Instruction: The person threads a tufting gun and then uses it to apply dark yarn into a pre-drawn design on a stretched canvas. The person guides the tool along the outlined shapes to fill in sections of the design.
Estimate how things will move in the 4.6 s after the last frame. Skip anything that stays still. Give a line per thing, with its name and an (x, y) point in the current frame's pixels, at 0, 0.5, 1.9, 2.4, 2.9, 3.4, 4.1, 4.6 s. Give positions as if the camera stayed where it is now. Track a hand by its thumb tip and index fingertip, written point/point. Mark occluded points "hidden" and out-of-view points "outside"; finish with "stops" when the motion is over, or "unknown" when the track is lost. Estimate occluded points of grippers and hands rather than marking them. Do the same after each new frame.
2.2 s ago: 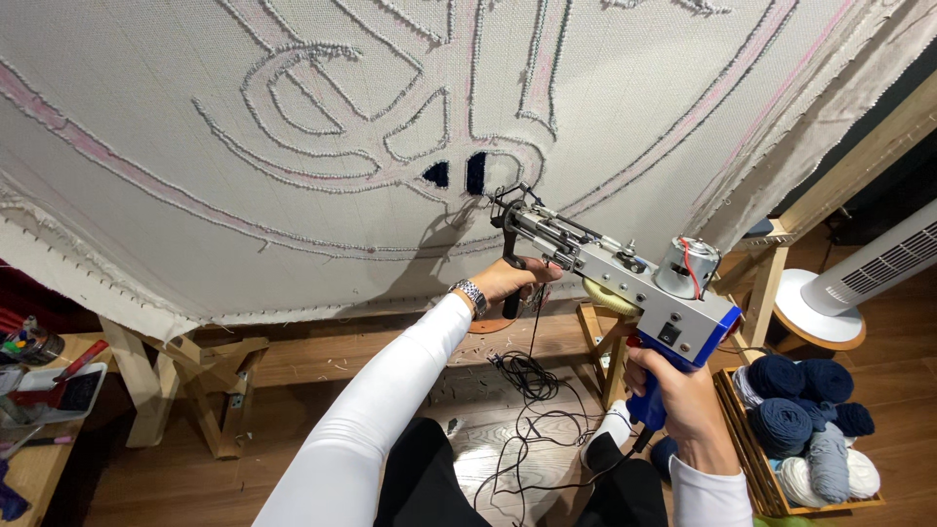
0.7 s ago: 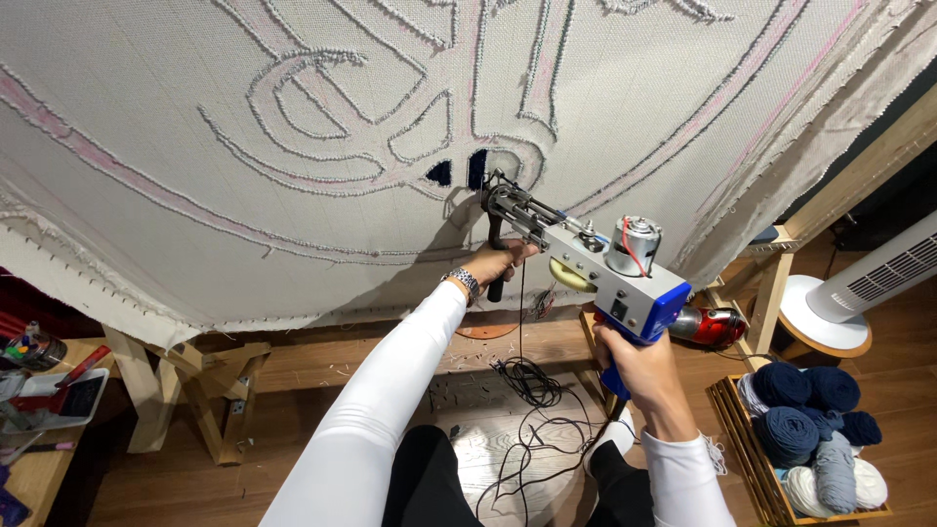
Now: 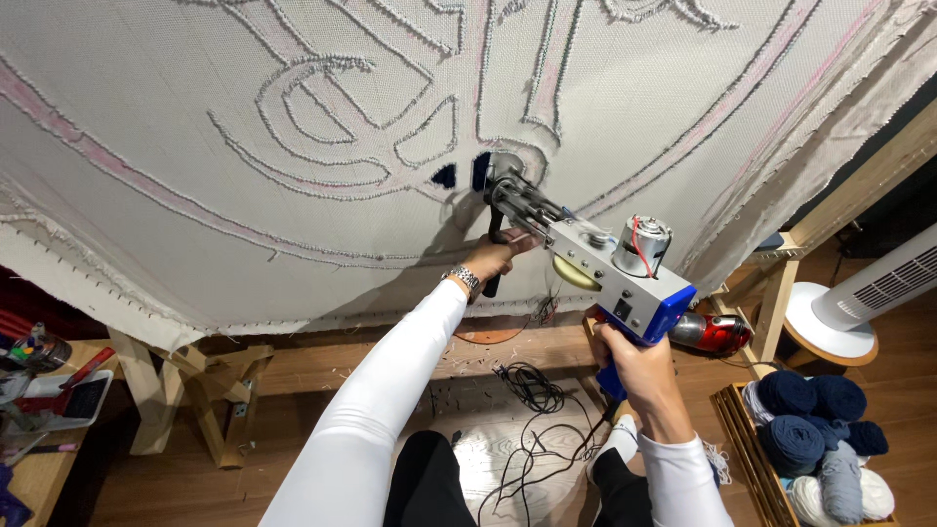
silver and blue tufting gun: (597, 265) (606, 250) (664, 289) (667, 307) (653, 315) (628, 297) (614, 279) (603, 268)
left hand: (539, 243)/(529, 230) (541, 229)/(529, 217) (572, 256)/(570, 264) (567, 291)/(579, 295) (576, 304)/(576, 305) (563, 285)/(563, 284) (549, 263)/(543, 267) (534, 249)/(526, 240)
right hand: (605, 331)/(600, 328) (600, 320)/(601, 323) (657, 363)/(663, 358) (668, 384)/(687, 374) (654, 385)/(660, 368) (632, 365)/(646, 363) (610, 349)/(614, 344) (595, 337)/(592, 323)

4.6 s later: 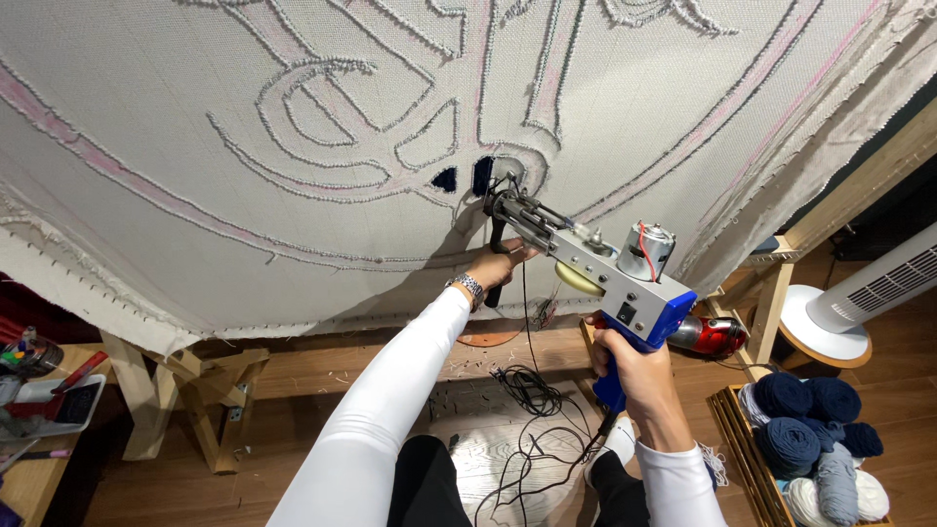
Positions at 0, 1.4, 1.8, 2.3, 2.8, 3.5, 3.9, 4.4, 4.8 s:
silver and blue tufting gun: (600, 272) (618, 247) (637, 272) (680, 297) (638, 302) (623, 289) (602, 269) (606, 260) (612, 253)
left hand: (532, 253)/(523, 244) (540, 225)/(532, 211) (558, 249)/(560, 238) (590, 269)/(596, 269) (566, 285)/(565, 287) (557, 274)/(553, 278) (539, 255)/(534, 251) (544, 241)/(541, 238) (552, 231)/(548, 227)
right hand: (594, 341)/(590, 328) (608, 320)/(615, 313) (631, 347)/(638, 348) (673, 372)/(687, 377) (635, 372)/(642, 371) (621, 361)/(626, 353) (601, 338)/(600, 329) (599, 332)/(596, 316) (604, 327)/(601, 310)

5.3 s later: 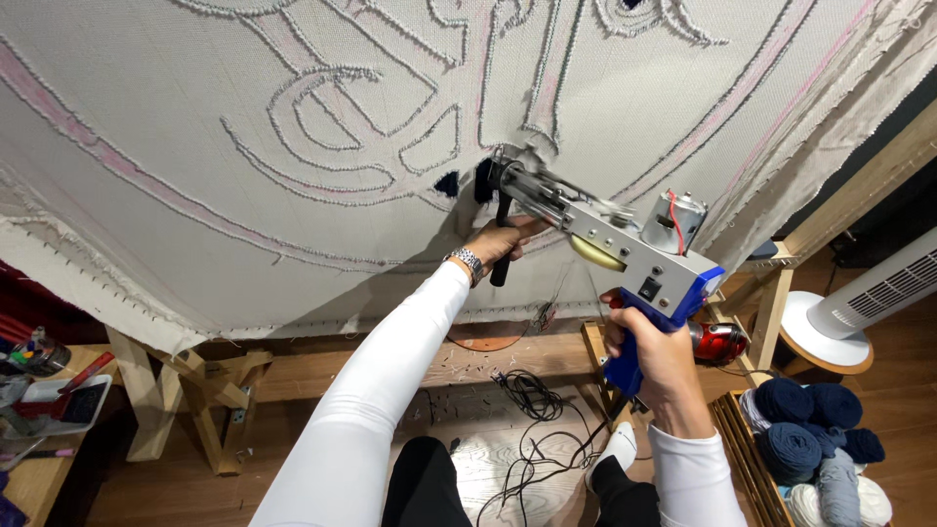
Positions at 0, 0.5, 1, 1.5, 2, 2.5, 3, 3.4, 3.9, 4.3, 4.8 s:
silver and blue tufting gun: (618, 244) (641, 273) (672, 299) (660, 319) (631, 304) (627, 296) (612, 274) (620, 289) (666, 322) (682, 337) (680, 336)
left hand: (550, 224)/(540, 220) (562, 251)/(564, 246) (586, 265)/(581, 273) (577, 302)/(584, 301) (565, 292)/(566, 295) (561, 282)/(564, 285) (545, 259)/(543, 264) (551, 268)/(539, 281) (560, 311)/(536, 271) (495, 254)/(489, 200) (489, 254)/(491, 200)
right hand: (610, 321)/(609, 310) (632, 347)/(642, 346) (669, 371)/(666, 360) (658, 390)/(669, 378) (631, 370)/(648, 367) (623, 360)/(641, 361) (606, 337)/(613, 334) (618, 352)/(631, 348) (669, 395)/(684, 381) (683, 406)/(694, 394) (681, 411)/(693, 396)

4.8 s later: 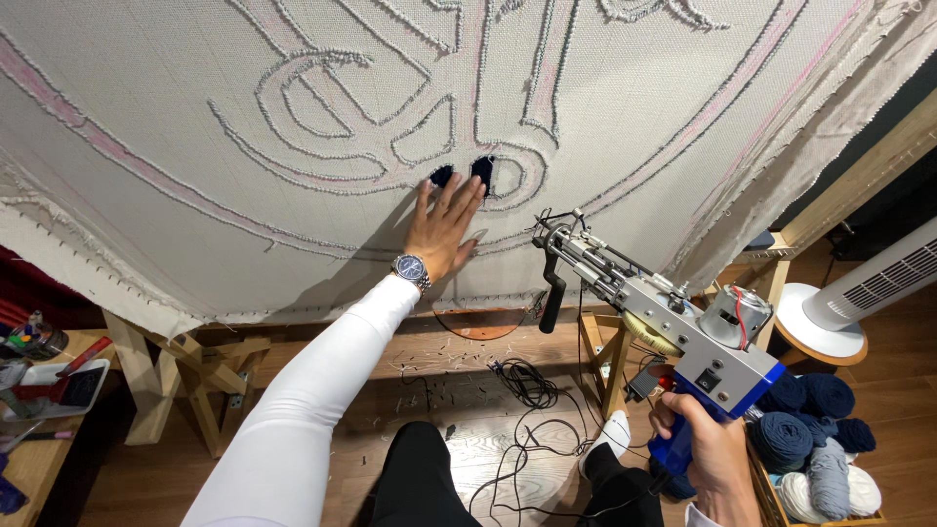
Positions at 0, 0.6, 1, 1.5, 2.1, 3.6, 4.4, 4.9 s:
silver and blue tufting gun: (666, 322) (662, 323) (645, 316) (617, 297) (609, 294) (575, 264) (583, 254) (591, 243)
left hand: (480, 240)/(482, 186) (482, 234)/(486, 181) (489, 265)/(480, 214) (511, 280)/(500, 267) (513, 281)/(515, 283) (496, 253)/(495, 263) (491, 239)/(487, 251) (493, 227)/(489, 238)
right hand: (665, 396)/(677, 381) (660, 400)/(670, 379) (639, 391)/(650, 400) (610, 369)/(627, 367) (604, 364)/(619, 352) (578, 330)/(576, 344) (578, 323)/(586, 327) (585, 313)/(587, 311)

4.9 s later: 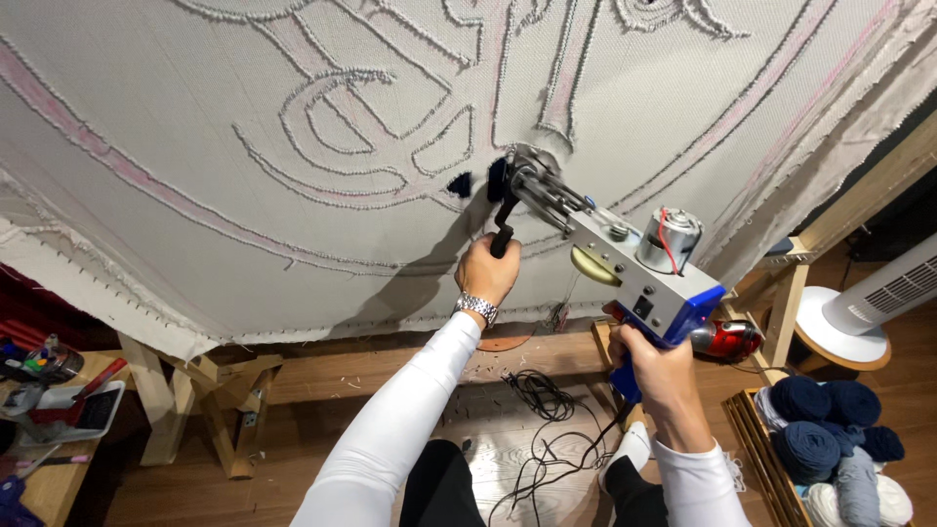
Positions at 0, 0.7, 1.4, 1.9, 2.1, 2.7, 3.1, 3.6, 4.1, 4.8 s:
silver and blue tufting gun: (618, 261) (640, 282) (679, 323) (649, 328) (639, 329) (631, 324) (605, 300) (602, 299) (629, 334) (622, 325)
left hand: (515, 245)/(510, 256) (546, 269)/(528, 250) (590, 278)/(581, 287) (578, 299)/(578, 299) (579, 308)/(575, 308) (576, 306)/(571, 308) (557, 295)/(560, 290) (559, 282)/(542, 269) (579, 310)/(559, 297) (573, 306)/(554, 291)
right hand: (615, 334)/(618, 331) (637, 353)/(647, 347) (672, 402)/(686, 404) (646, 401)/(653, 394) (638, 400)/(645, 397) (629, 390)/(638, 385) (604, 368)/(607, 364) (599, 361)/(597, 345) (625, 405)/(630, 413) (620, 394)/(611, 374)

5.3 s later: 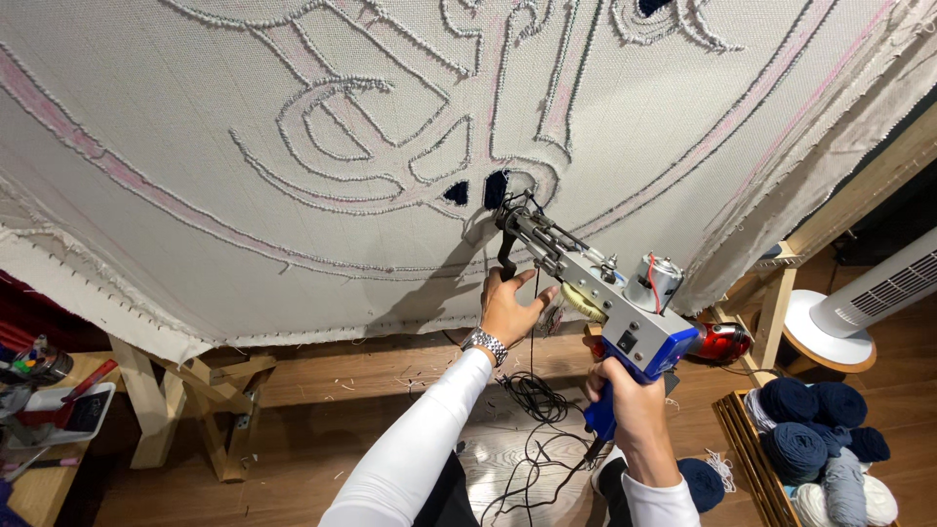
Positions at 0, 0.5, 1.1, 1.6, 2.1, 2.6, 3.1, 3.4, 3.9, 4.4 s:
silver and blue tufting gun: (603, 300) (606, 285) (610, 276) (615, 267) (620, 262) (636, 280) (662, 315) (671, 323) (647, 338) (605, 355)
left hand: (555, 288)/(535, 274) (557, 282)/(523, 259) (561, 275)/(527, 247) (564, 270)/(528, 238) (568, 262)/(529, 231) (571, 256)/(554, 250) (584, 279)/(574, 282) (591, 285)/(572, 275) (584, 303)/(555, 284) (556, 303)/(545, 312)
right hand: (596, 366)/(592, 353) (598, 354)/(590, 334) (601, 347)/(615, 356) (609, 346)/(613, 328) (616, 337)/(621, 325) (632, 356)/(642, 354) (657, 395)/(661, 401) (663, 404)/(672, 409) (643, 412)/(647, 400) (599, 430)/(599, 415)

